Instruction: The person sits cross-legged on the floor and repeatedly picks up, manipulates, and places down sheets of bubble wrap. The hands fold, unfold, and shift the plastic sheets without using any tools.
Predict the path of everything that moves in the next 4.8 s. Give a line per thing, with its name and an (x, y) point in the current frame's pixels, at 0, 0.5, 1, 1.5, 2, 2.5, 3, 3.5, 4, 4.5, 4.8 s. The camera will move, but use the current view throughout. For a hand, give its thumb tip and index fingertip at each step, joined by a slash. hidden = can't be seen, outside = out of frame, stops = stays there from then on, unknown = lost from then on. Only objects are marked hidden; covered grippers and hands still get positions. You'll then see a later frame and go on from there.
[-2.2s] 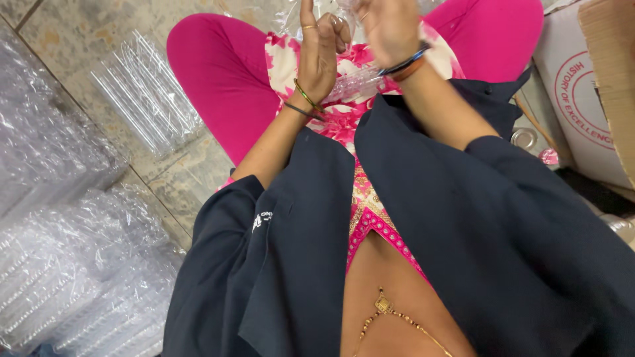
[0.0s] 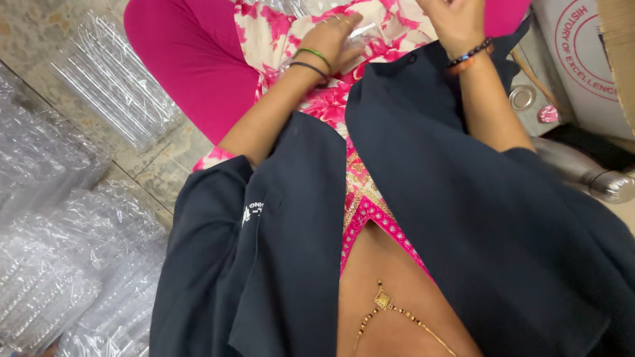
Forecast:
long stack of clear plastic pieces: (352, 46) (348, 55) (337, 56) (329, 60) (329, 60) (329, 60) (329, 60) (329, 60) (329, 60) (361, 18) (346, 11)
left hand: (362, 51)/(359, 13) (367, 60)/(376, 30) (341, 63)/(342, 39) outside outside outside outside outside (357, 3)/outside (353, 34)/outside (336, 44)/outside
right hand: outside (381, 18)/outside unknown

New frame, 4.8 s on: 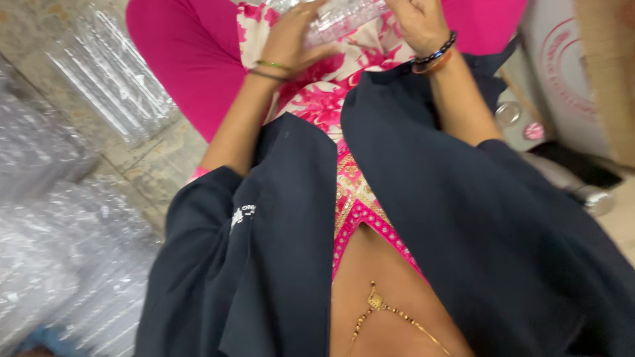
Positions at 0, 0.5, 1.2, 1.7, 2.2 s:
long stack of clear plastic pieces: (344, 19) (318, 20) (325, 13) (335, 5) (352, 9)
left hand: (334, 53)/(322, 7) (294, 57)/(275, 28) (313, 48)/(292, 13) (327, 41)/(303, 6) (341, 40)/(319, 10)
right hand: outside/(393, 12) outside outside (383, 11)/outside (376, 20)/outside

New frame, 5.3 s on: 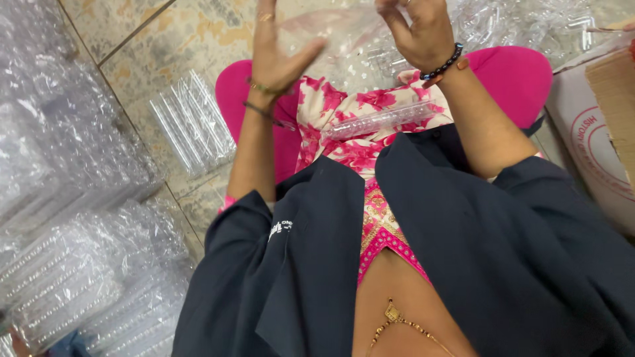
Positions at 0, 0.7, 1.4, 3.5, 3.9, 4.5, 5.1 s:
long stack of clear plastic pieces: (382, 120) (382, 120) (382, 120) (382, 120) (375, 103) (358, 32) (386, 50)
clear plastic bag: (342, 45) (382, 75) (381, 101) hidden (362, 90) (355, 16) (375, 26)
left hand: (316, 41)/outside (362, 74)/(354, 84) (376, 51)/(365, 63) (328, 90)/(313, 71) (347, 133)/(338, 107) (363, 42)/(362, 18) outside
right hand: (382, 7)/(383, 3) (399, 35)/(402, 19) (374, 76)/(378, 62) unknown

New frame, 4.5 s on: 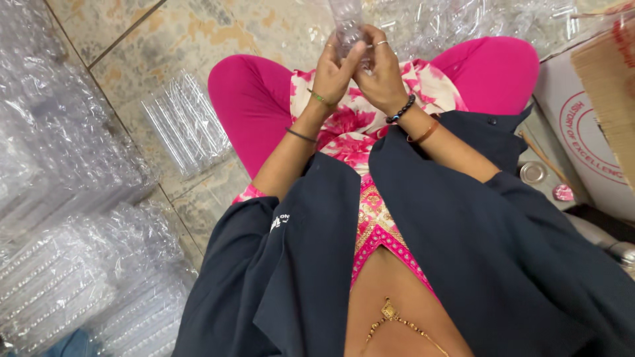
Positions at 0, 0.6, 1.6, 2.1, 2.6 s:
long stack of clear plastic pieces: (348, 25) (377, 45) (316, 43) (286, 51) (286, 51)
clear plastic bag: (345, 14) (366, 24) (312, 37) (274, 47) (274, 47)
left hand: (354, 39)/(352, 16) outside (359, 107)/(386, 87) (333, 104)/(335, 91) (337, 72)/(327, 42)
right hand: (348, 65)/(362, 29) (385, 99)/(397, 71) (297, 31)/outside (352, 42)/(349, 35) unknown

